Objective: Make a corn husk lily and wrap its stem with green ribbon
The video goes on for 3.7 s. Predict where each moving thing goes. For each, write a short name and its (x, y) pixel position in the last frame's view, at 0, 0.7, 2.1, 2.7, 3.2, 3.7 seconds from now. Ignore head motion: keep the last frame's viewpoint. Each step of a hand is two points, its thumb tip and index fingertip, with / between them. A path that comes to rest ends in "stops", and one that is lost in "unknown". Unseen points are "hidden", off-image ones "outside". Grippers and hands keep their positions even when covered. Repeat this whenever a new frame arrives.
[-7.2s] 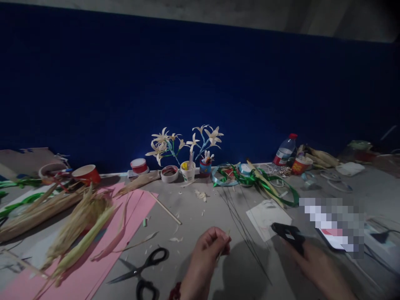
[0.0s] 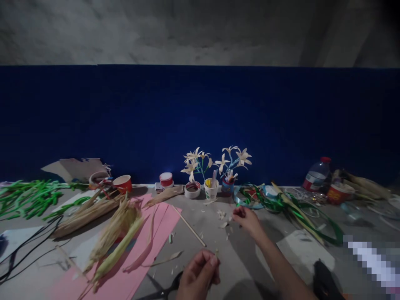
thin flower stem with yellow-green tip: (216, 258) (242, 272) (245, 276) stops
pale corn husk petal: (230, 219) hidden (252, 268) (254, 267) (257, 272) (256, 271)
left hand: (215, 256)/(214, 268) (240, 269)/(239, 283) (244, 272)/(243, 286) (243, 273)/(242, 286) (245, 276)/(242, 289) (245, 277)/(242, 292)
right hand: (230, 210)/(230, 205) (255, 272)/(258, 269) (253, 271)/(257, 275) (251, 269)/(254, 269) (253, 272)/(255, 275) (253, 270)/(256, 278)

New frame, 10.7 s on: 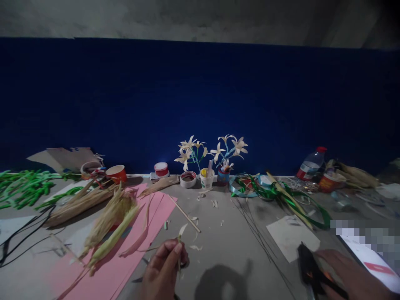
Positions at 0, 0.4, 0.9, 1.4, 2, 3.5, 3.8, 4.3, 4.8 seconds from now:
thin flower stem with yellow-green tip: (179, 250) (177, 249) (176, 249) (185, 249) (222, 258) (227, 264) stops
pale corn husk petal: (182, 230) (179, 230) (179, 230) (188, 230) (227, 242) (232, 247) stops
pale corn husk petal: (194, 218) (194, 218) hidden hidden (239, 267) stops
left hand: (181, 245)/(178, 250) (179, 245)/(176, 250) (175, 242)/(175, 251) (184, 243)/(184, 253) (223, 259)/(221, 267) (227, 266)/(223, 270) (228, 268)/(226, 274) stops
right hand: (322, 273)/(314, 254) (193, 217)/(194, 212) unknown

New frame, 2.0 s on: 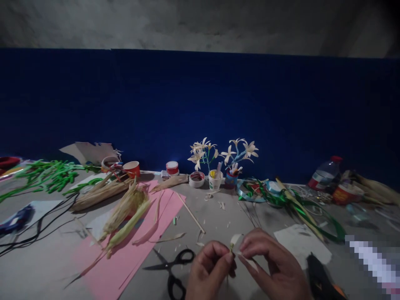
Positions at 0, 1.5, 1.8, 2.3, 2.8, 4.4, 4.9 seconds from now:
thin flower stem with yellow-green tip: (231, 253) (236, 259) (236, 260) (237, 261) (235, 260) (229, 256) (212, 250)
pale corn husk petal: (236, 239) (241, 244) (242, 246) (243, 247) (242, 246) (222, 240) (206, 234)
pale corn husk petal: (249, 260) (247, 257) (248, 259) (248, 261) (247, 259) (233, 241) (216, 234)
left hand: (233, 254)/(229, 263) (236, 260)/(232, 265) (237, 262)/(234, 269) (237, 262)/(234, 270) (237, 262)/(232, 269) (229, 258)/(225, 261) (212, 248)/(207, 251)
right hand: (244, 257)/(245, 264) (241, 257)/(244, 266) (240, 257)/(244, 267) (242, 257)/(246, 268) (242, 261)/(240, 271) unknown

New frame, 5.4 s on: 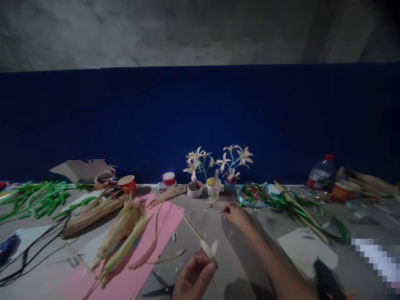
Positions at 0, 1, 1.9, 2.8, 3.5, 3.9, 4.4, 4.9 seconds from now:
thin flower stem with yellow-green tip: (221, 269) (237, 271) (236, 272) (237, 273) (238, 273) (238, 274) (241, 278) (245, 284)
pale corn husk petal: (214, 250) (229, 252) (229, 249) (229, 250) (231, 251) (232, 252) (234, 258) (238, 265)
pale corn husk petal: (223, 250) (239, 253) (237, 252) (239, 254) (241, 256) (242, 256) (245, 260) (251, 269)
pale corn husk petal: (222, 213) hidden (241, 261) (243, 265) (245, 270) (245, 272) (246, 276) (253, 293)
right hand: (221, 208)/(221, 204) (250, 276)/(242, 259) (244, 263)/(247, 270) (245, 263)/(247, 273) (242, 270)/(246, 279) (243, 269)/(245, 281) (246, 275)/(250, 284) (249, 283)/(253, 293)

